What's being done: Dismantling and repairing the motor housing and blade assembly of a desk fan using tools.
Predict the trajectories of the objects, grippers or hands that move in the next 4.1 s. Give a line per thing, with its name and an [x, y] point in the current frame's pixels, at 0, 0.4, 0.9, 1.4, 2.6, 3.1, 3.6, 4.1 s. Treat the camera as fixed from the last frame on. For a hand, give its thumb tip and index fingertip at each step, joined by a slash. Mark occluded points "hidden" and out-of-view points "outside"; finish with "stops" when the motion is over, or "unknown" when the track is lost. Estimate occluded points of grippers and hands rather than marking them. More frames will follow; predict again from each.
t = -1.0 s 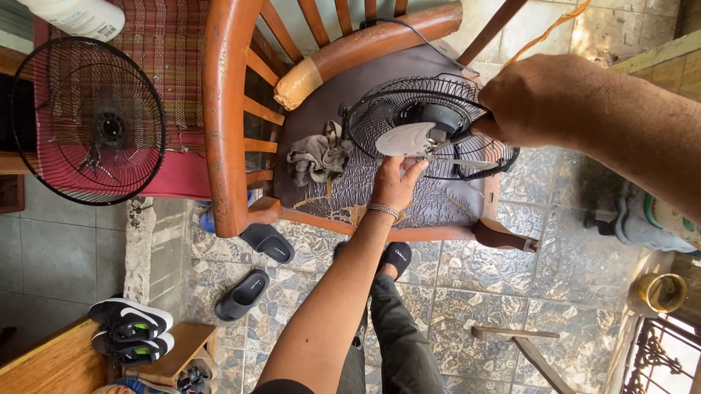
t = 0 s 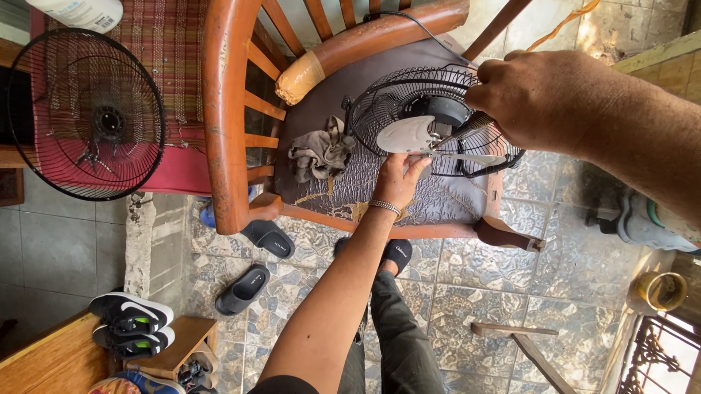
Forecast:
black desk fan with silver blades: [432, 124] [432, 124] [433, 125] [427, 129] [418, 132] stops
black-handled screwdriver: [466, 128] [465, 129] [465, 127] [455, 131] [451, 140] [450, 146] [453, 151] [446, 154]
right hand: [502, 112]/[483, 98] [503, 110]/[480, 102] [499, 111]/[483, 101] [493, 102]/[470, 97] [470, 118]/[466, 113] [473, 134]/[476, 132] [487, 165]/[482, 146] [478, 157]/[476, 152]

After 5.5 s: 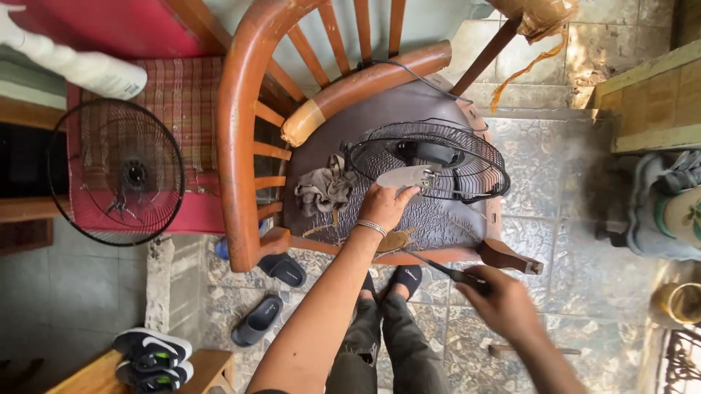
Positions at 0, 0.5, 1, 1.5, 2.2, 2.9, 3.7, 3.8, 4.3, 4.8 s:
black desk fan with silver blades: [427, 162] [432, 145] [431, 147] [426, 157] [432, 157] [432, 154] [444, 157] [438, 158] [456, 149] [456, 149]
black-handled screwdriver: [451, 273] [483, 220] [521, 158] [504, 118] [390, 311] [448, 184] [443, 177] [439, 183] [389, 248] [193, 139]
left hand: [416, 188]/[408, 181] [418, 176]/[413, 173] [425, 175]/[417, 179] [420, 189]/[413, 189] [329, 207]/[307, 197] [403, 182]/[395, 172] [422, 185]/[419, 180] [419, 195]/[413, 185] [213, 255]/[199, 261] [205, 238]/[202, 237]
right hand: [459, 283]/[467, 270] [406, 224]/[410, 214] [508, 172]/[536, 160] [499, 145]/[516, 141] [402, 321]/[398, 305] [438, 189]/[452, 190] [431, 184]/[440, 187] [430, 190]/[440, 192] [392, 267]/[390, 247] [206, 165]/[201, 143]

